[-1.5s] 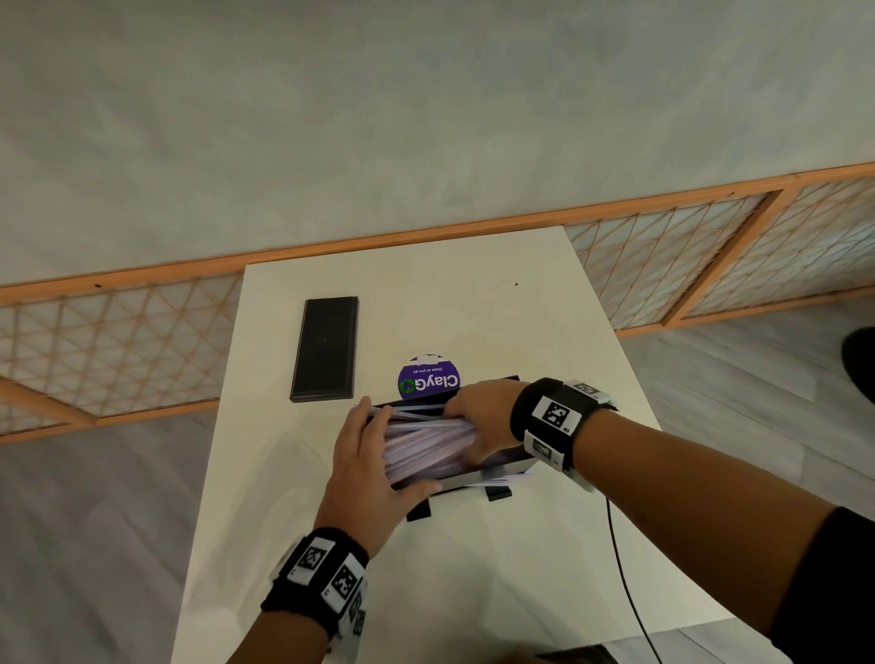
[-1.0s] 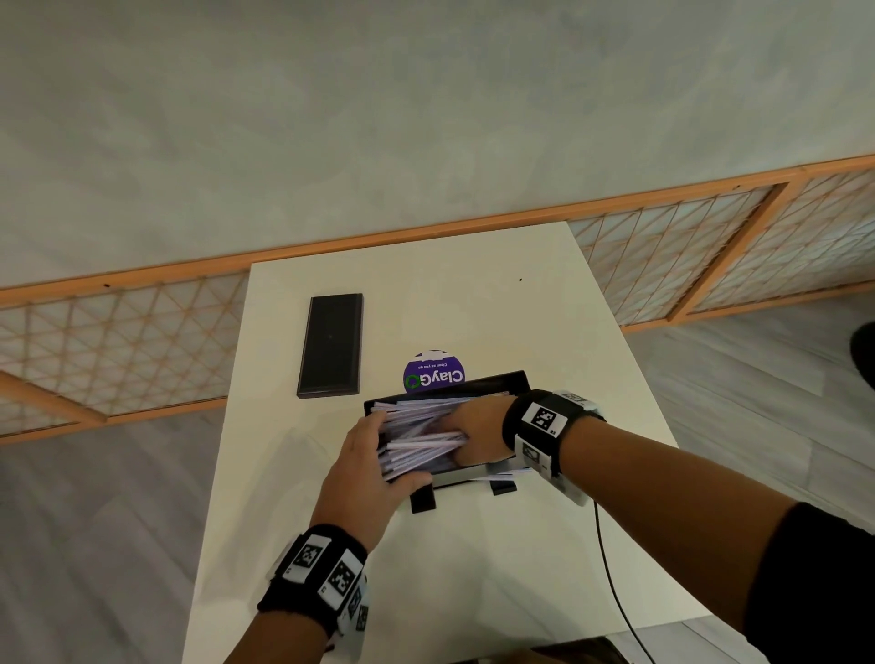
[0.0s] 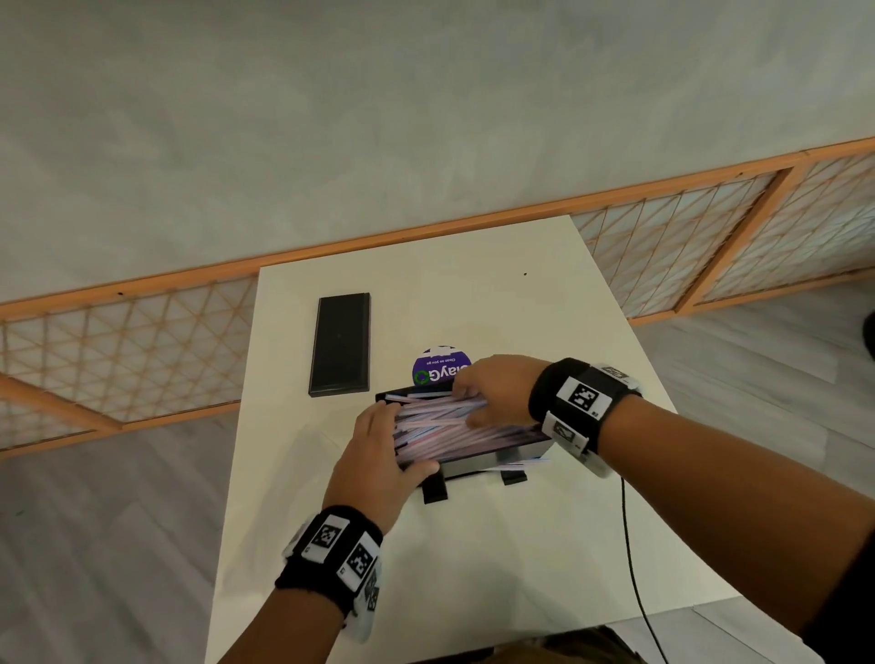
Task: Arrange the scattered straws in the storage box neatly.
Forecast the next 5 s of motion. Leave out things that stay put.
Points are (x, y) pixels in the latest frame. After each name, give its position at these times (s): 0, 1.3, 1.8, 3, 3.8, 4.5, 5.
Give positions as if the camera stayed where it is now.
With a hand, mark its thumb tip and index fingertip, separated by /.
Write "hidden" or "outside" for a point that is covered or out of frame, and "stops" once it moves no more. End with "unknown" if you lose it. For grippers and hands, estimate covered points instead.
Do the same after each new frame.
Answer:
bundle of pink and blue straws: (457, 429) (445, 424) (452, 432) (466, 425) (488, 420) (470, 420) (470, 420)
single blue straw: hidden hidden hidden hidden hidden (438, 384) (458, 383)
left hand: (436, 462)/(402, 404) (432, 445)/(410, 405) (441, 465)/(413, 396) (474, 465)/(455, 394) (470, 395)/(449, 387) (402, 371)/(402, 371) (401, 379)/(408, 370)
right hand: (466, 421)/(460, 396) (444, 446)/(462, 425) (431, 472)/(420, 409) (498, 432)/(480, 430) (551, 465)/(550, 469) (536, 465)/(533, 469) (530, 469)/(542, 467)

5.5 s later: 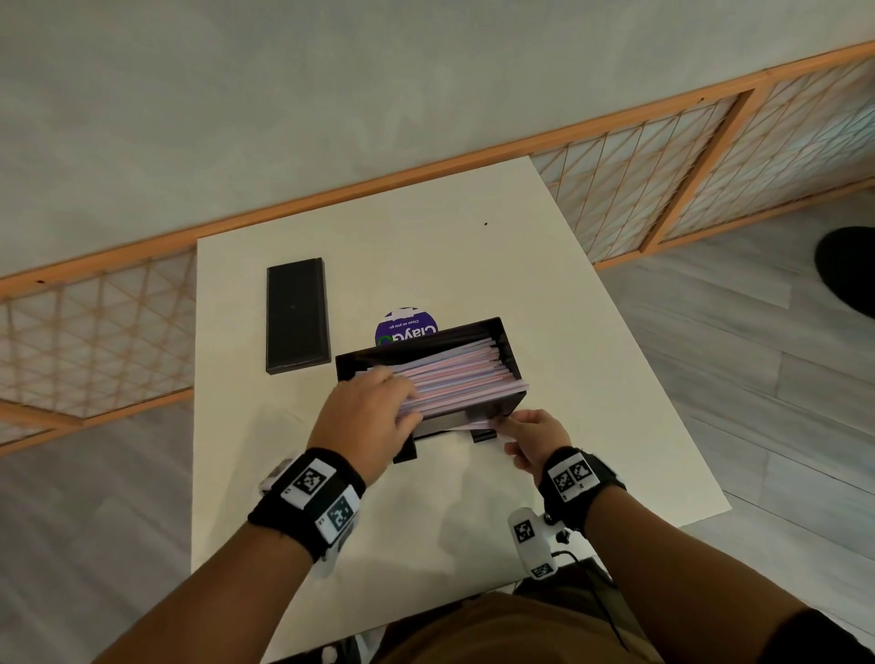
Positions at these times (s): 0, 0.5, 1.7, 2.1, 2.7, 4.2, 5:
bundle of pink and blue straws: (440, 382) (438, 379) (423, 384) (420, 382) (432, 397) (435, 381) (441, 373)
few pale pink straws: (468, 427) (497, 425) hidden hidden hidden hidden hidden
left hand: (417, 412)/(411, 398) (420, 407)/(418, 416) (388, 390)/(372, 365) (411, 409)/(411, 407) (418, 411)/(387, 358) (404, 396)/(397, 387) (430, 361)/(356, 368)
right hand: (490, 421)/(510, 422) (541, 420)/(557, 414) (455, 351)/(457, 340) (410, 427)/(429, 386) (383, 406)/(414, 393) (470, 376)/(478, 376) (506, 361)/(505, 365)

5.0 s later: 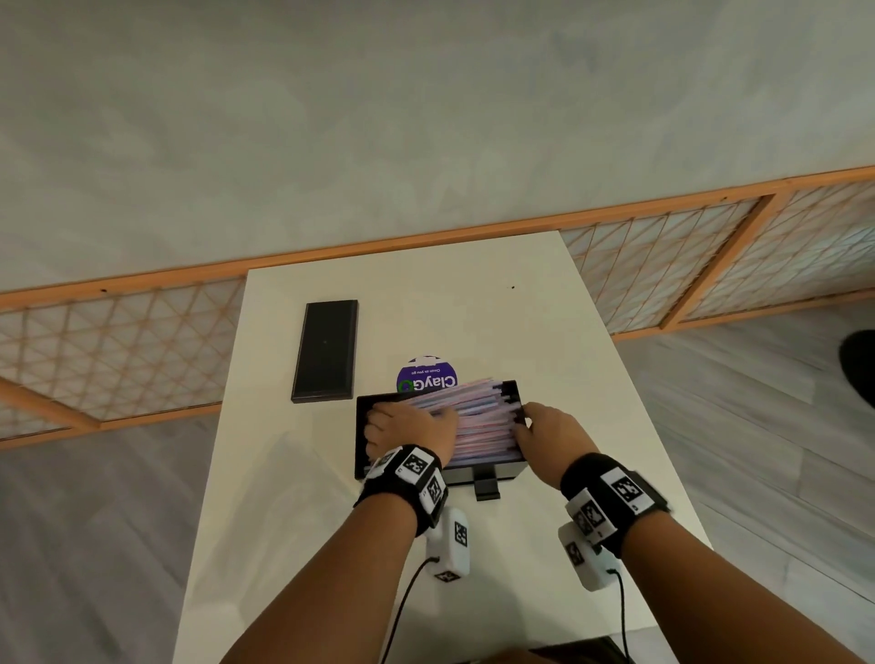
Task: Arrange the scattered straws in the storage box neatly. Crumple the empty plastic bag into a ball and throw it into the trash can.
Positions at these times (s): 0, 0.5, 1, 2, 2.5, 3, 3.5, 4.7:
bundle of pink and blue straws: (457, 423) (456, 426) (450, 427) (451, 432) (442, 432) stops
clear plastic bag: (271, 504) (271, 504) (271, 504) (271, 504) (271, 504) (271, 504) (310, 570) (479, 629)
left hand: (449, 410)/(378, 408) (464, 418)/(438, 404) (473, 427)/(461, 405) (438, 427)/(437, 416) (404, 482)/(404, 482) (356, 543)/(293, 501) (372, 572)/(346, 558) (461, 579)/(461, 563)
right hand: (522, 420)/(520, 424) (521, 419)/(518, 406) (521, 420)/(518, 403) (521, 423)/(515, 401) (519, 437)/(522, 419) (602, 622)/(593, 591) (613, 629)/(599, 600) (468, 601)/(462, 592)

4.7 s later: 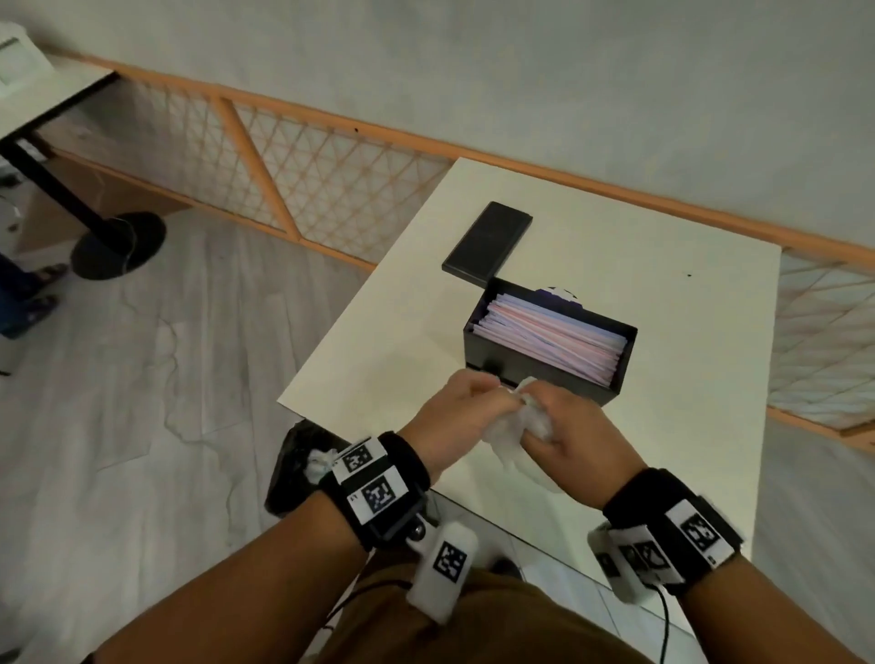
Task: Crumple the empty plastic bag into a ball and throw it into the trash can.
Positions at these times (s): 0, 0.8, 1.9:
clear plastic bag: (517, 422) (413, 356) (270, 434)
left hand: (519, 397)/(523, 394) (422, 349)/(447, 323) (277, 442)/(238, 434)
right hand: (511, 423)/(511, 415) (402, 344)/(388, 348) (458, 448)/(435, 436)

